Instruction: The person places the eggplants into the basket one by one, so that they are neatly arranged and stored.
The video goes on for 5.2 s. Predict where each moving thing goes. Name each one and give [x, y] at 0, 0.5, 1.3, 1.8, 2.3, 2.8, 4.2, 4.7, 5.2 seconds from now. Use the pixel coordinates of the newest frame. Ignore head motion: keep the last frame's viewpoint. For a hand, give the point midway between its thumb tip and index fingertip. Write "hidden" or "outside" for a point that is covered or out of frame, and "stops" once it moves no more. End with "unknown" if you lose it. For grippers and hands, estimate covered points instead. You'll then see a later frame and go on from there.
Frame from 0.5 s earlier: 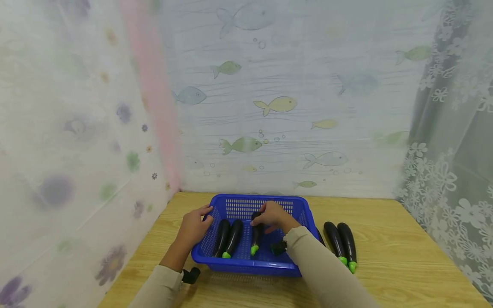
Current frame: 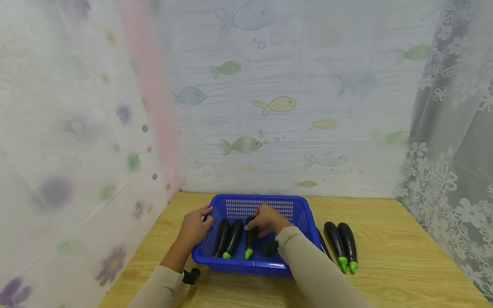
right hand: [248, 223] [245, 228] [246, 226] [249, 217] [254, 210] [269, 208] [333, 212] [344, 223] [343, 227]

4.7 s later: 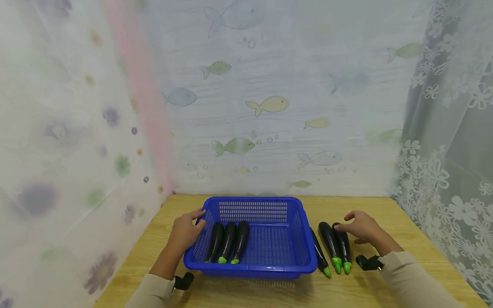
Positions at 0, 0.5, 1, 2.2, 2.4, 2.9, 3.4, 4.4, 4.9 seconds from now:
dark purple eggplant with green stem: [344, 246] [343, 246] [344, 247] [338, 228] [333, 226] [323, 221] [310, 219] [287, 221] [276, 224]
right hand: [338, 223] [337, 227] [339, 229] [333, 210] [330, 207] [320, 201] [309, 198] [285, 202] [274, 204]

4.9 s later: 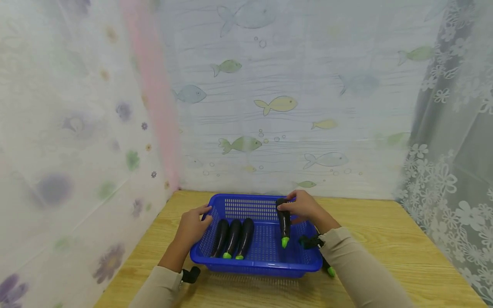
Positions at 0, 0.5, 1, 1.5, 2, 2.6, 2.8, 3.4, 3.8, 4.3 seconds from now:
dark purple eggplant with green stem: [284, 222] [275, 226] [270, 232] [267, 236] [262, 237] stops
right hand: [279, 203] [271, 209] [265, 216] [264, 221] [261, 222] [260, 223] [260, 223] [260, 223] [260, 223] [263, 217]

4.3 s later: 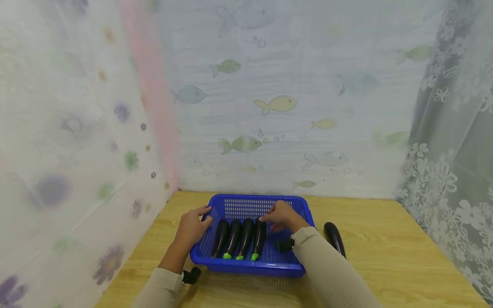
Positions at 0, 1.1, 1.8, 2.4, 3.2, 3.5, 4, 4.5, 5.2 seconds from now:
right hand: [263, 218] [275, 205] [294, 204] [315, 209] [334, 224] [333, 227] [331, 229] [333, 227] [333, 216]

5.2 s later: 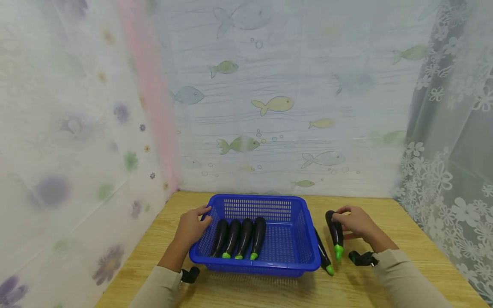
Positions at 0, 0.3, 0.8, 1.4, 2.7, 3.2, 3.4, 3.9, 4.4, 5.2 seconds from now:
dark purple eggplant with green stem: [336, 234] [334, 228] [329, 221] [313, 215] [281, 227] [275, 232] [273, 234] stops
right hand: [331, 215] [330, 211] [325, 203] [311, 198] [282, 210] [275, 218] [274, 219] stops

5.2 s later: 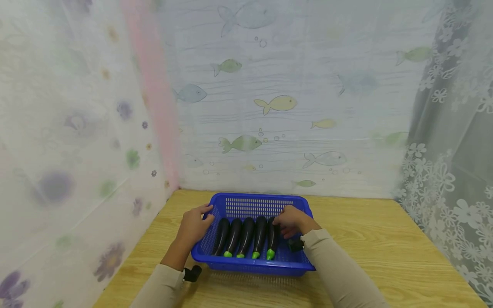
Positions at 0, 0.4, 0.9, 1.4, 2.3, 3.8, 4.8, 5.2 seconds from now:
dark purple eggplant with green stem: [324, 250] [324, 250] [324, 250] [324, 250] [324, 250] [327, 239] [330, 216] [322, 213]
right hand: [273, 221] [274, 216] [282, 200] [303, 200] [315, 224] [322, 220] [325, 195] [317, 193]

